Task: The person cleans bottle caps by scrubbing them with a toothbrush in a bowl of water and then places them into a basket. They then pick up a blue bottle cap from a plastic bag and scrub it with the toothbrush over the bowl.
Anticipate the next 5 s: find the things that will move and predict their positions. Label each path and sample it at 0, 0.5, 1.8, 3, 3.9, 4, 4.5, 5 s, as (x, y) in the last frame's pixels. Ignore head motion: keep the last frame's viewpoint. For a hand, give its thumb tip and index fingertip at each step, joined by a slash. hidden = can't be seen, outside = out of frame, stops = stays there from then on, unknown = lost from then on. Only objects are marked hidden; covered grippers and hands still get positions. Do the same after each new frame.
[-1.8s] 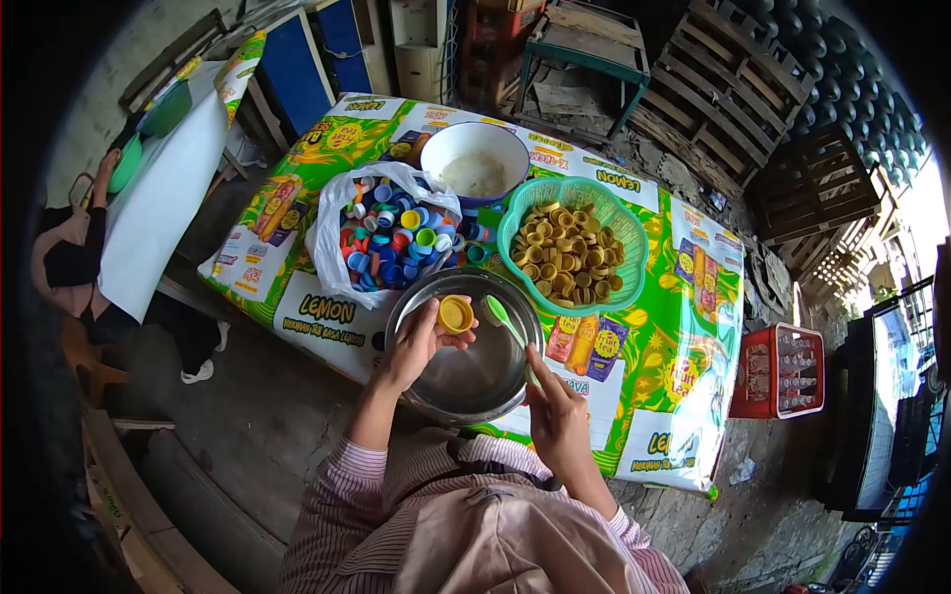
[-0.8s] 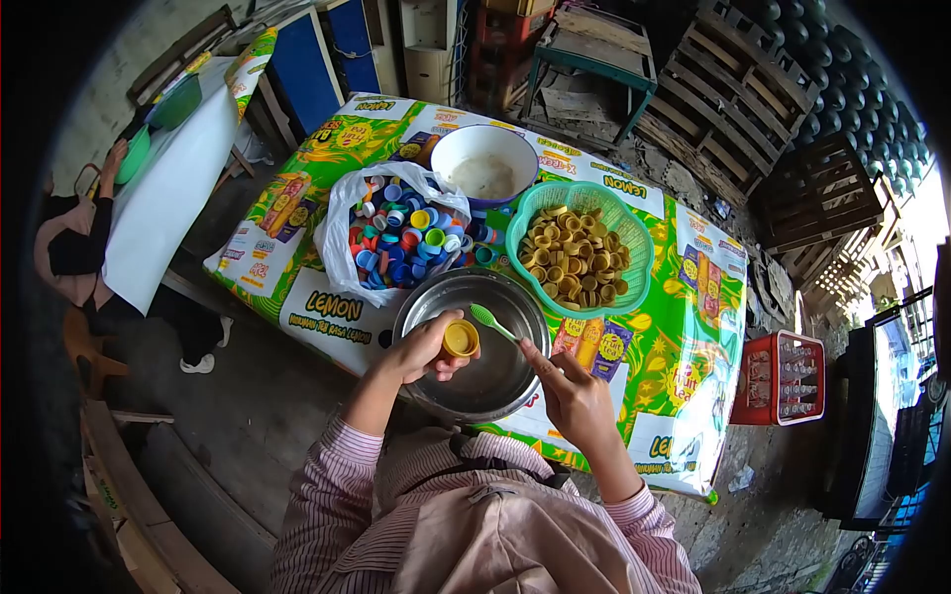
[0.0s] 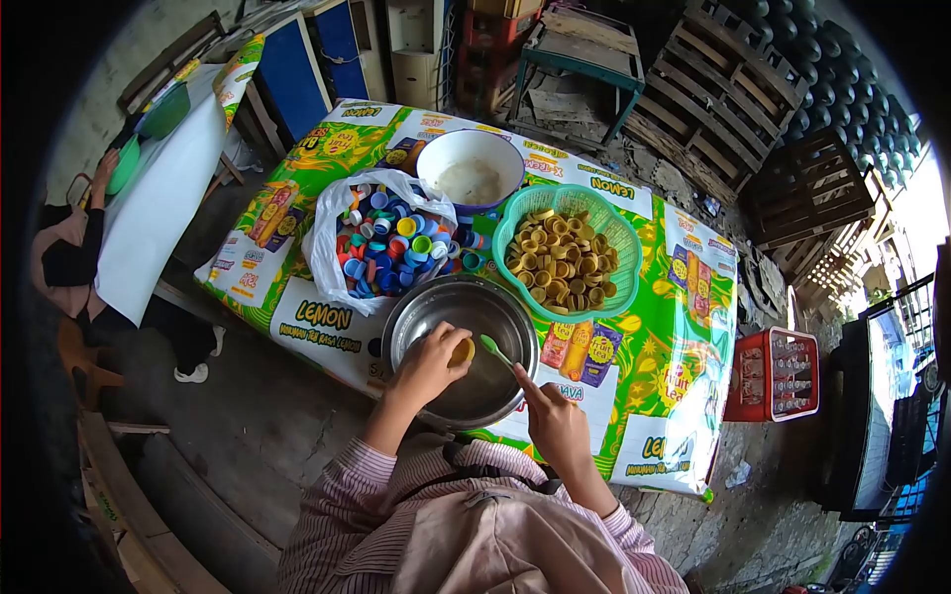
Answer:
green and white toothbrush: (505, 361) (512, 357) (503, 381) (402, 245) (438, 145) (447, 139) (400, 138) (385, 145)
yellow bottle cap: (462, 350) (456, 335) (544, 209) stops
white plastic bag of colorful caps: (382, 239) (382, 239) (382, 239) (374, 234) (379, 217) stops
left hand: (468, 364)/(468, 335) (468, 351)/(458, 316) (372, 359)/(363, 335) (323, 276)/(314, 230) (340, 211)/(330, 167) (342, 214)/(322, 173) (350, 215)/(356, 180) (352, 206)/(341, 165)
right hand: (534, 402)/(519, 365) (531, 409)/(529, 369) (518, 419)/(517, 385) (407, 270)/(416, 261) (437, 180)/(443, 180) (443, 177)/(450, 177) (397, 187)/(410, 141) (382, 174)/(394, 174)

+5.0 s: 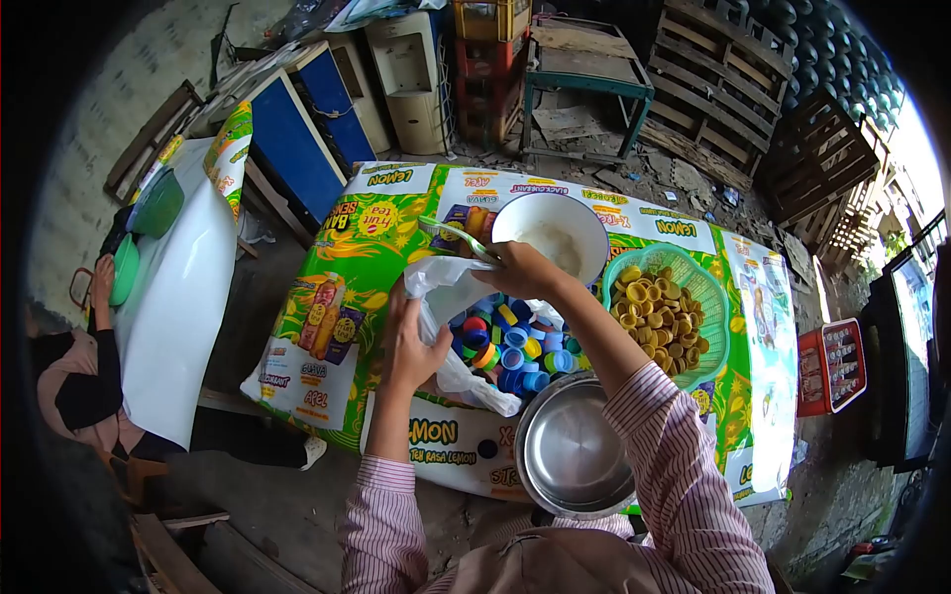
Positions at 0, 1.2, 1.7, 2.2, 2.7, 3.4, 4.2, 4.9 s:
green and white toothbrush: (467, 241) (501, 206) (450, 287) (467, 283) (440, 289) (459, 278) (568, 386) (676, 448)
white plastic bag of colorful caps: (478, 330) (479, 325) (467, 326) (468, 327) (465, 330) (464, 332) (472, 341) (496, 366)
yellow bottle cap: hidden hidden hidden hidden hidden (492, 305) (567, 419) (647, 467)
small gold bottle cap: hidden hidden hidden hidden hidden hidden (598, 487) (739, 552)
left hand: (450, 326)/(424, 279) (432, 324)/(410, 279) (430, 313)/(402, 267) (438, 317)/(403, 280) (433, 317)/(410, 291) (447, 326)/(409, 276) (422, 345)/(392, 313) (449, 404)/(413, 388)
right hand: (476, 280)/(484, 274) (509, 254)/(516, 237) (466, 334)/(470, 310) (496, 311)/(493, 297) (467, 322)/(460, 304) (479, 314)/(485, 295) (570, 443)/(568, 406) (645, 486)/(651, 467)

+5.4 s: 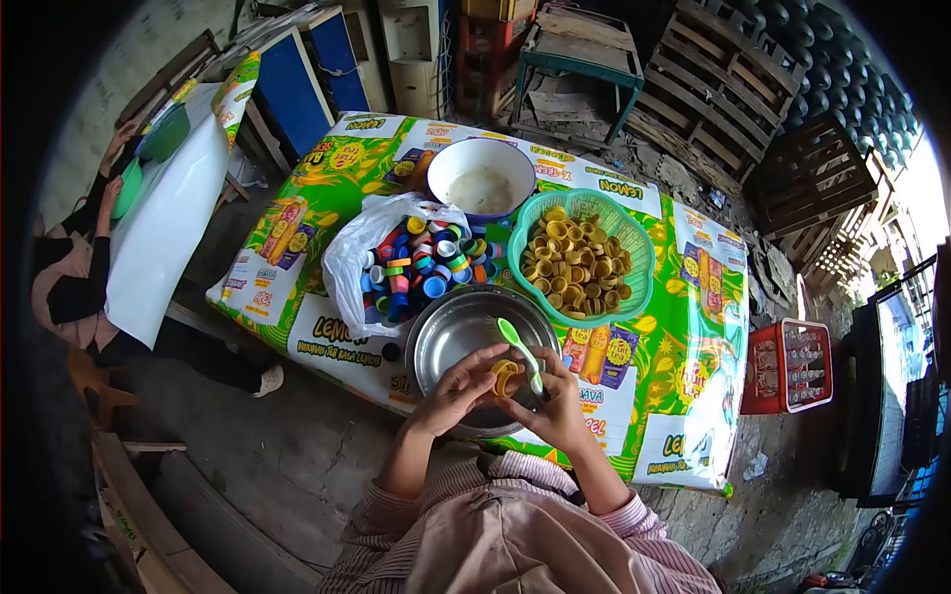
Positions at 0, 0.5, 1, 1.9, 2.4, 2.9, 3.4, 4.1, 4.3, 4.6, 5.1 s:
green and white toothbrush: (525, 353) (521, 333) (581, 359) (560, 356) (518, 367) (510, 366) (512, 363) (542, 357) (547, 356) (540, 360) (526, 370)
yellow bottle cap: (504, 376) (461, 360) (484, 351) (482, 346) (483, 352) (485, 354) (483, 343) (487, 347) (477, 340) (491, 353) (492, 360)
small gold bottle cap: (510, 385) (513, 373) (486, 414) stops
left hand: (492, 375)/(509, 350) (442, 359)/(462, 336) (487, 365)/(493, 307) (483, 363)/(483, 302) (490, 369)/(447, 299) (490, 372)/(440, 301) (478, 357)/(445, 298) (490, 364)/(497, 334) (484, 357)/(488, 328) (494, 371)/(499, 335) (494, 374)/(451, 296)
right hand: (505, 401)/(511, 378) (517, 377)/(531, 359) (564, 402)/(575, 380) (566, 396)/(577, 365) (536, 411)/(530, 378) (534, 409)/(525, 371) (533, 407)/(527, 372) (556, 404)/(554, 368) (563, 407)/(558, 368) (562, 408)/(554, 372) (549, 412)/(541, 378)

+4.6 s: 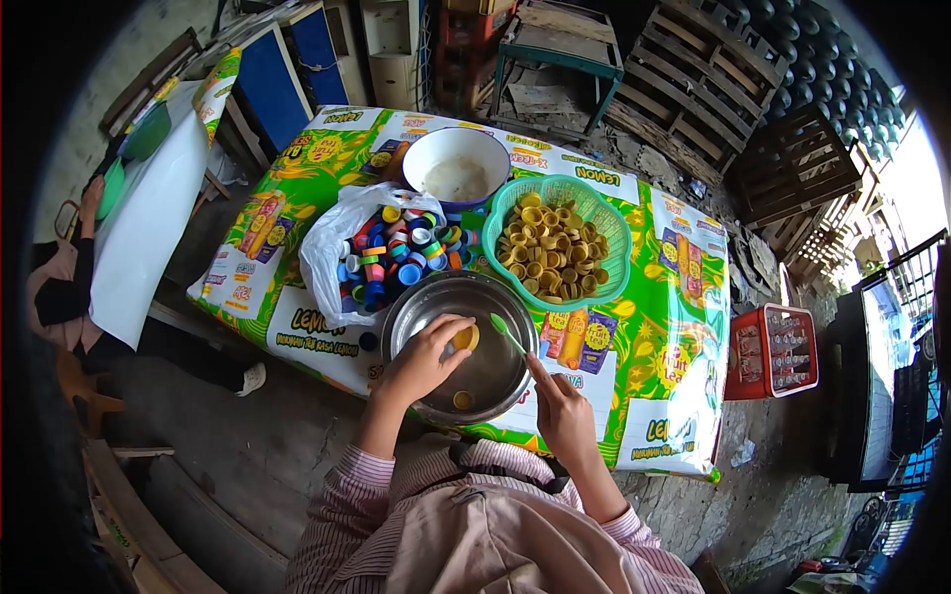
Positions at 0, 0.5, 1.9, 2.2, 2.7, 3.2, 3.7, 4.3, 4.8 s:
green and white toothbrush: (516, 343) (502, 354) (521, 355) (501, 348) (495, 351) (511, 342) (491, 351) (483, 356) (479, 361)
yellow bottle cap: (465, 337) (466, 344) (463, 331) (461, 330) (474, 316) (473, 323) (451, 340) (451, 348) (456, 353)
left hand: (469, 356)/(473, 319) (470, 359)/(424, 280) (450, 352)/(460, 308) (451, 350)/(458, 307) (467, 336)/(471, 297) (451, 323)/(475, 305) (431, 318)/(466, 333) (435, 314)/(469, 360) (445, 318)/(472, 366)
right hand: (540, 391)/(529, 355) (527, 397)/(517, 362) (547, 409)/(541, 371) (533, 400)/(521, 364) (512, 411)/(512, 369) (534, 392)/(529, 353) (524, 399)/(510, 362) (513, 404)/(502, 366) (506, 407)/(497, 374)

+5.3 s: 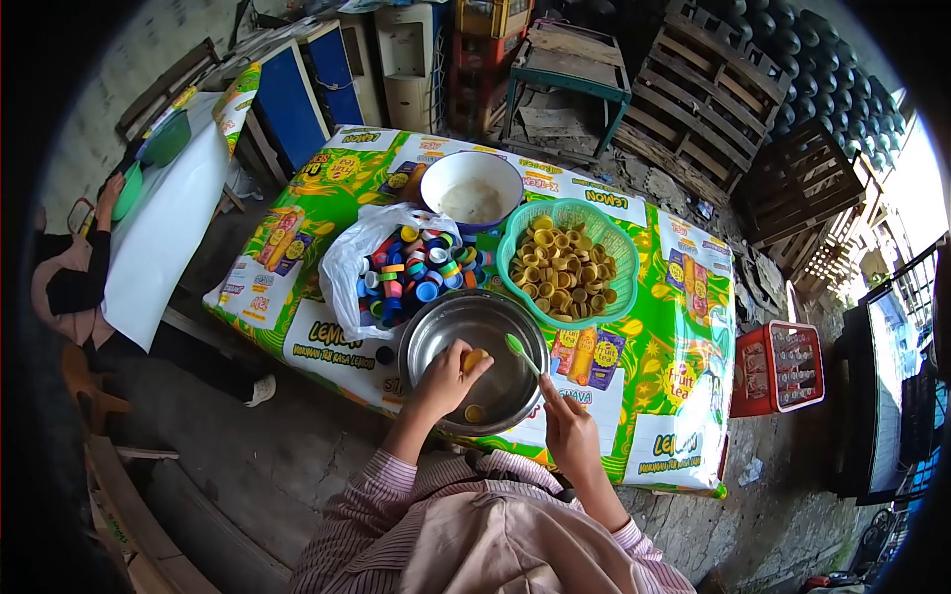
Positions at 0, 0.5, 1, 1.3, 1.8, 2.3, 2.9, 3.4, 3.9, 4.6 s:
green and white toothbrush: (530, 364) (523, 374) (542, 374) (562, 374) (557, 377) (554, 387) (560, 388) (558, 384) (530, 374) (516, 373)
yellow bottle cap: (474, 361) (475, 370) (507, 342) (567, 259) hidden hidden hidden hidden hidden hidden
small gold bottle cap: (474, 413) (474, 413) (474, 413) (474, 413) (476, 386) (479, 360) (483, 361) (482, 357) (473, 354) (488, 361)
left hand: (487, 357)/(471, 354) (488, 383)/(478, 359) (498, 337)/(511, 334) (551, 266)/(525, 237) (473, 411)/(487, 399) (478, 365)/(482, 357) (482, 374)/(482, 356) (484, 368)/(484, 347) (480, 370)/(476, 351) (494, 372)/(490, 354)
right hand: (548, 410)/(544, 378) (544, 420)/(537, 387) (556, 419)/(558, 387) (573, 420)/(577, 389) (567, 420)/(570, 390) (567, 432)/(571, 401) (571, 432)/(575, 401) (571, 429)/(573, 399) (547, 418)/(546, 386) (531, 416)/(531, 384)

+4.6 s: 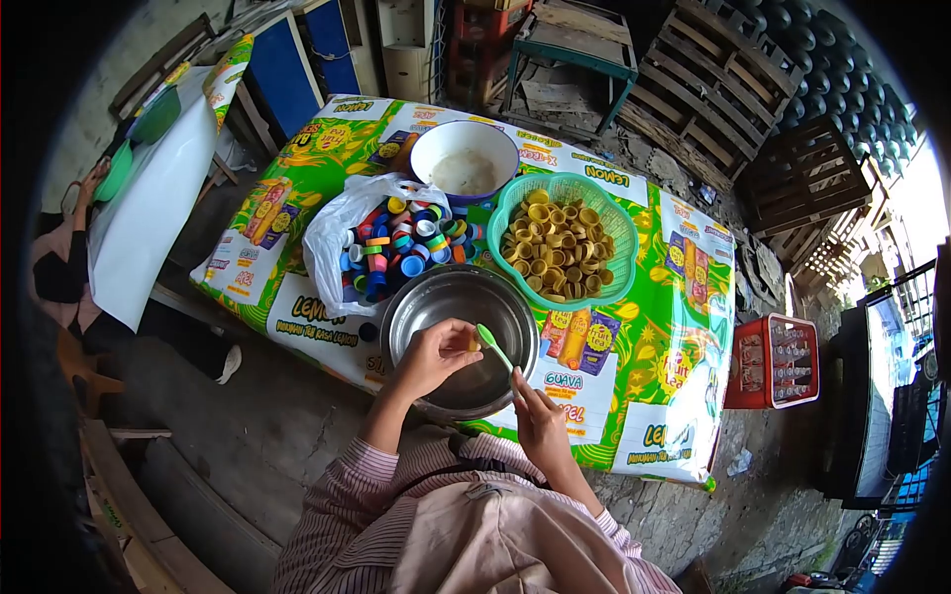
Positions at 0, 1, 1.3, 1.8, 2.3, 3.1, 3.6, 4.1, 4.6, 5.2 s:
green and white toothbrush: (502, 356) (496, 357) (499, 354) (493, 356) (505, 337) (505, 313) (510, 317) (497, 330) stops
small gold bottle cap: (473, 343) (467, 338) (466, 339) (463, 335) (470, 310) (488, 279) (482, 291) (467, 300) (476, 304) (466, 306)
left hand: (479, 354)/(475, 335) (454, 320)/(480, 337) (455, 320)/(478, 340) (455, 316)/(473, 336) (466, 298)/(488, 296) (478, 280)/(497, 262) (470, 285)/(486, 273) (461, 298)/(476, 286) (461, 298)/(474, 281) (459, 311)/(471, 292)
right hand: (517, 402)/(517, 369) (514, 408)/(508, 373) (518, 405)/(512, 369) (520, 400)/(514, 368) (532, 389)/(524, 355) (519, 373)/(526, 331) (526, 376)/(527, 338) (515, 380)/(516, 343) (513, 379)/(517, 341) (513, 386)/(512, 348)

